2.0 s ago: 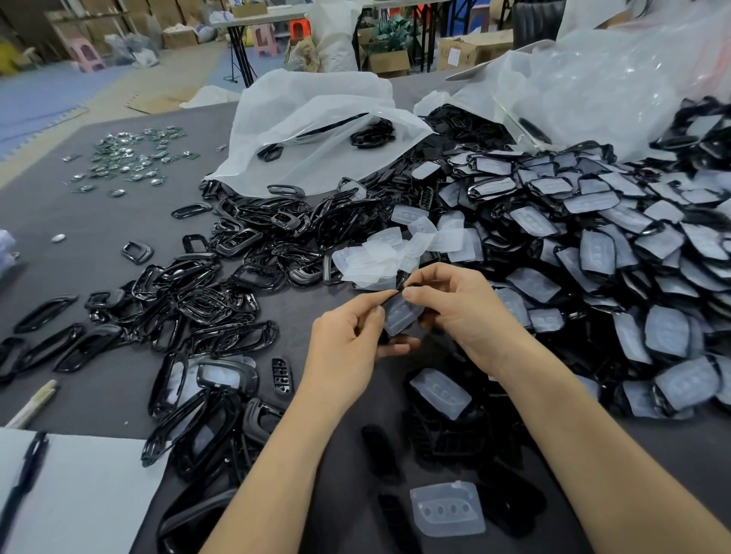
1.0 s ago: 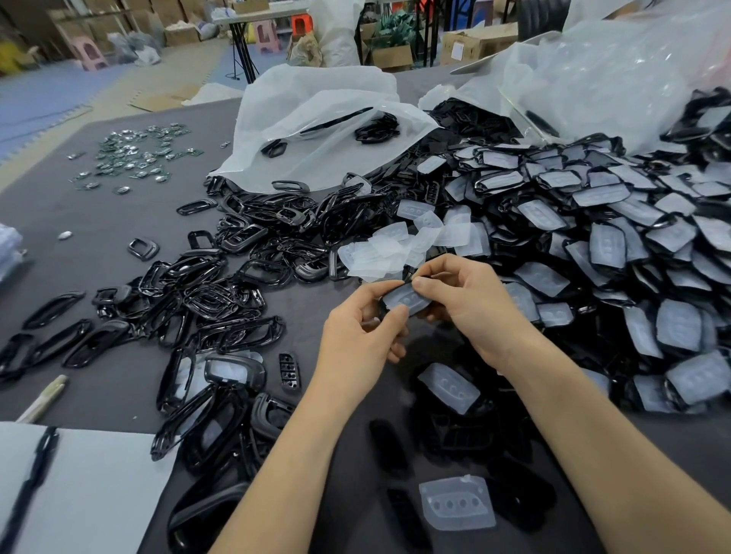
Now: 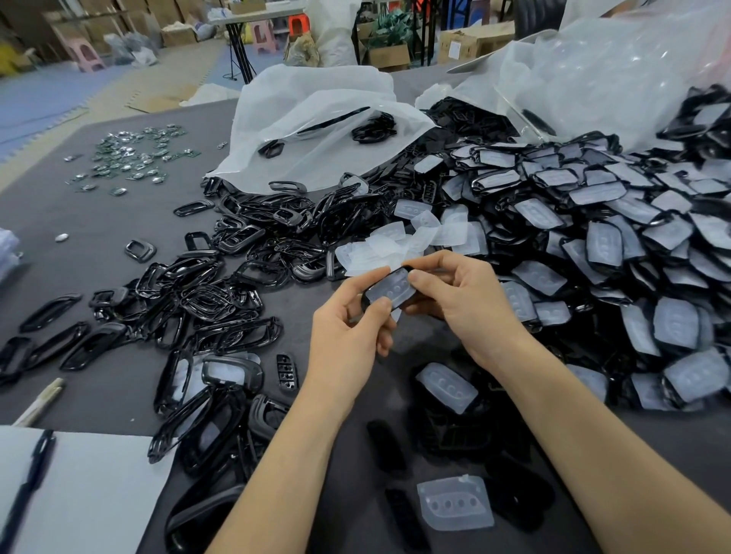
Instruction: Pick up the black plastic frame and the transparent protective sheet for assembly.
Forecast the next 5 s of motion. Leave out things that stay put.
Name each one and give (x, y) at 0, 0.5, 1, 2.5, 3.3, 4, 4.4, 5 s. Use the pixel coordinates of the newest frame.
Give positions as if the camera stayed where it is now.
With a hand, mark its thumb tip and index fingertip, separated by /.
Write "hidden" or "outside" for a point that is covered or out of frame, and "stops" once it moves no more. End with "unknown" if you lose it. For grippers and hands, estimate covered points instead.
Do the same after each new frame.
black key fob frame with clear sheet: (389, 289) (391, 290) (387, 283) (396, 308) (404, 311) (399, 304) (382, 300) (388, 295)
left hand: (384, 300)/(393, 269) (387, 299)/(396, 267) (382, 293)/(389, 265) (395, 298)/(387, 307) (389, 302)/(410, 325) (398, 321)/(412, 309) (380, 297)/(381, 304) (392, 299)/(397, 307)
right hand: (410, 272)/(401, 269) (410, 292)/(402, 270) (400, 289)/(399, 263) (403, 305)/(377, 288) (410, 298)/(406, 295) (407, 287)/(406, 292) (408, 295)/(394, 294) (404, 298)/(397, 298)

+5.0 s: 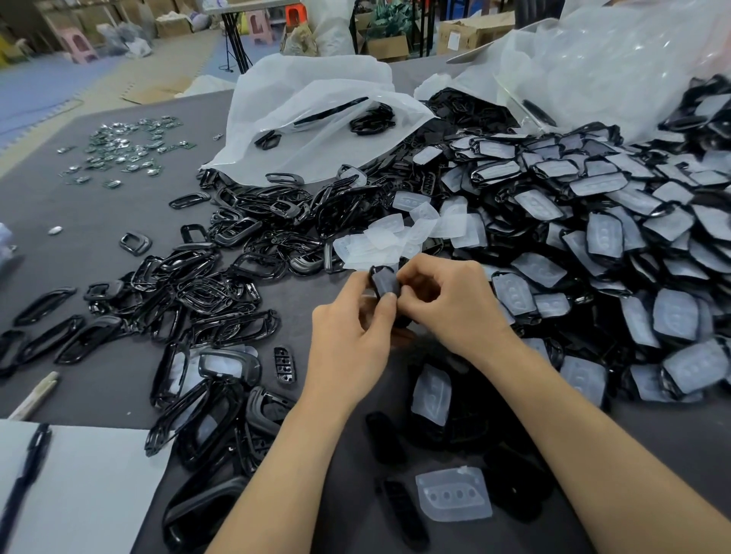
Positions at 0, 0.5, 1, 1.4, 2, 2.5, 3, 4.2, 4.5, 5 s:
black key fob frame with clear sheet: (386, 287) (374, 296) (377, 296) (375, 295) (368, 295) (371, 294) (369, 295) (378, 292) (381, 296) (368, 291)
left hand: (390, 290)/(395, 298) (383, 284)/(378, 306) (381, 285)/(384, 296) (376, 282)/(382, 302) (353, 273)/(370, 284) (365, 273)/(375, 289) (361, 274)/(369, 293) (391, 289)/(385, 274) (389, 294)/(406, 276) (379, 286)/(384, 267)
right hand: (402, 290)/(395, 289) (392, 289)/(394, 289) (393, 295)/(391, 289) (398, 305)/(387, 288) (408, 284)/(392, 291) (388, 290)/(394, 293) (381, 299)/(389, 294) (398, 282)/(399, 280) (405, 277)/(406, 278) (407, 260)/(410, 259)

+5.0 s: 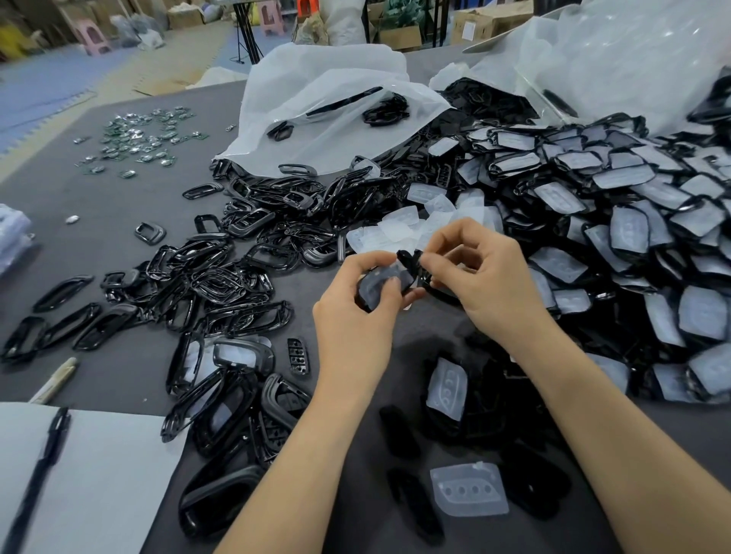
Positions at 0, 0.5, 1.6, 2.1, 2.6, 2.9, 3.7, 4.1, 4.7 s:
black key fob frame with clear sheet: (383, 284) (385, 296) (382, 303) (386, 297) (389, 301) (393, 303) (389, 292) (388, 279) (467, 298)
left hand: (394, 280)/(399, 260) (393, 291)/(406, 275) (383, 305)/(404, 290) (384, 297)/(406, 283) (394, 302)/(415, 284) (394, 304)/(419, 286) (395, 291)/(406, 264) (385, 280)/(397, 247) (472, 299)/(496, 273)
right hand: (423, 253)/(427, 252) (409, 287)/(409, 281) (401, 298)/(406, 292) (442, 238)/(440, 260) (407, 297)/(402, 282) (419, 292)/(409, 283) (399, 279)/(407, 282) (428, 284)/(404, 256) (484, 289)/(486, 292)

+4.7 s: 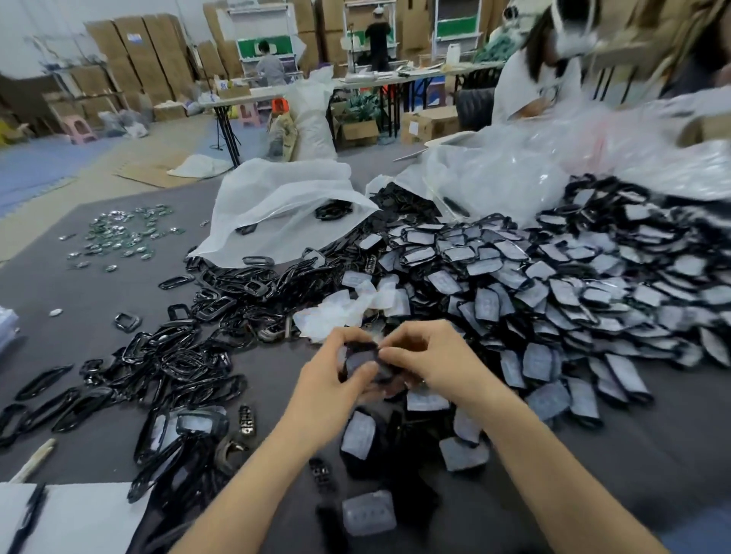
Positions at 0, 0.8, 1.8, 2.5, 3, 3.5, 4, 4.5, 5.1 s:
black plastic open frame: hidden hidden (285, 350) (283, 341) (313, 358) (316, 335) (321, 336) stops
black button insert: (321, 474) (321, 474) (321, 474) (336, 345) (339, 335) (349, 320) (347, 317) (361, 305) (350, 308)
left hand: (372, 362)/(377, 343) (277, 355)/(274, 324) (270, 336)/(276, 326) (281, 339)/(296, 331) (301, 335)/(330, 351) (326, 354)/(304, 310) (331, 357)/(309, 315) (333, 356)/(316, 318) (331, 357)/(318, 320)
right hand: (379, 354)/(380, 356) (546, 253)/(541, 267) (311, 388)/(315, 380) (326, 356)/(331, 353) (330, 340)/(339, 332) (345, 331)/(337, 312) (353, 321)/(346, 306) (365, 313)/(352, 312) (358, 315)/(347, 319)

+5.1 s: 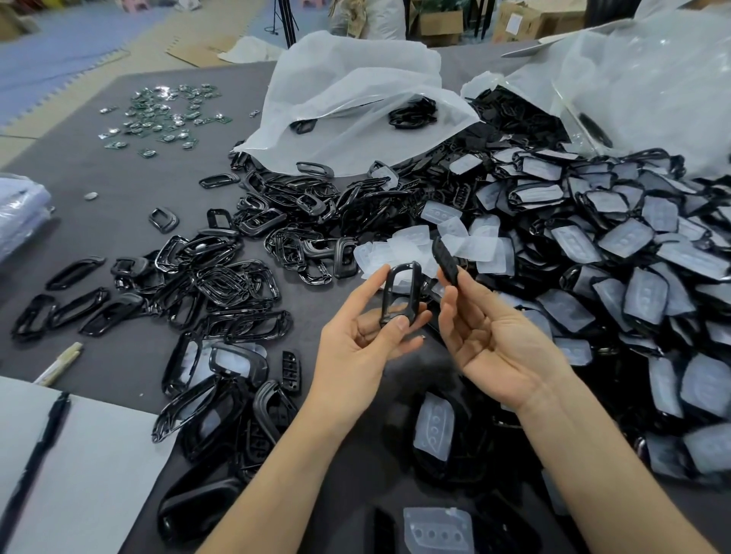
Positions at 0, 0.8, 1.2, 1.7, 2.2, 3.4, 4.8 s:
black plastic open frame: (401, 296) (396, 292) (399, 313) (406, 312) (381, 288) (383, 279) (409, 310)
black button insert: (445, 262) (414, 301) (406, 298) (411, 293) (429, 281) (410, 302) (411, 308)
left hand: (403, 321)/(395, 270) (396, 312)/(406, 286) (396, 304)/(403, 321) (407, 313)/(408, 317) (388, 302)/(388, 281) (370, 295)/(365, 274) (396, 314)/(402, 296)
right hand: (458, 276)/(436, 276) (432, 301)/(425, 287) (424, 305)/(416, 284) (421, 301)/(418, 297) (438, 285)/(431, 294) (414, 304)/(422, 295) (421, 305)/(426, 307)

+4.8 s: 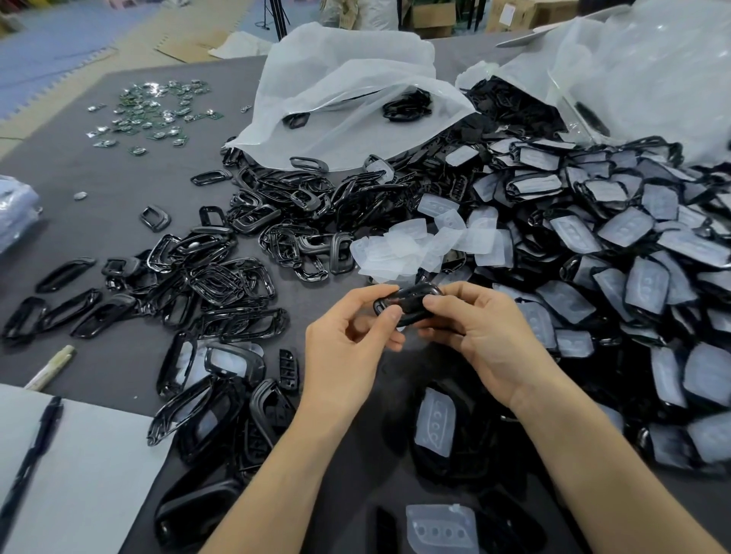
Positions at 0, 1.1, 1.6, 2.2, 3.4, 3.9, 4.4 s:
black plastic open frame: (408, 305) (402, 303) (405, 296) (411, 325) (358, 299) stops
black button insert: (409, 303) (405, 302) (407, 297) (418, 326) (362, 294) (366, 294) (370, 293)
transparent protective sheet: (399, 316) (399, 316) (399, 316) (399, 316) (432, 270) (432, 274) (440, 283)
left hand: (394, 309)/(400, 290) (397, 298)/(399, 295) (383, 298)/(393, 300) (412, 324)/(416, 304) (361, 295)/(374, 274) (365, 296)/(377, 276) (369, 295)/(378, 275)
right hand: (420, 299)/(425, 301) (424, 302)/(425, 308) (433, 286)/(435, 298) (416, 289)/(423, 308) (444, 275)/(444, 264) (439, 276)/(441, 266) (421, 294)/(422, 274)

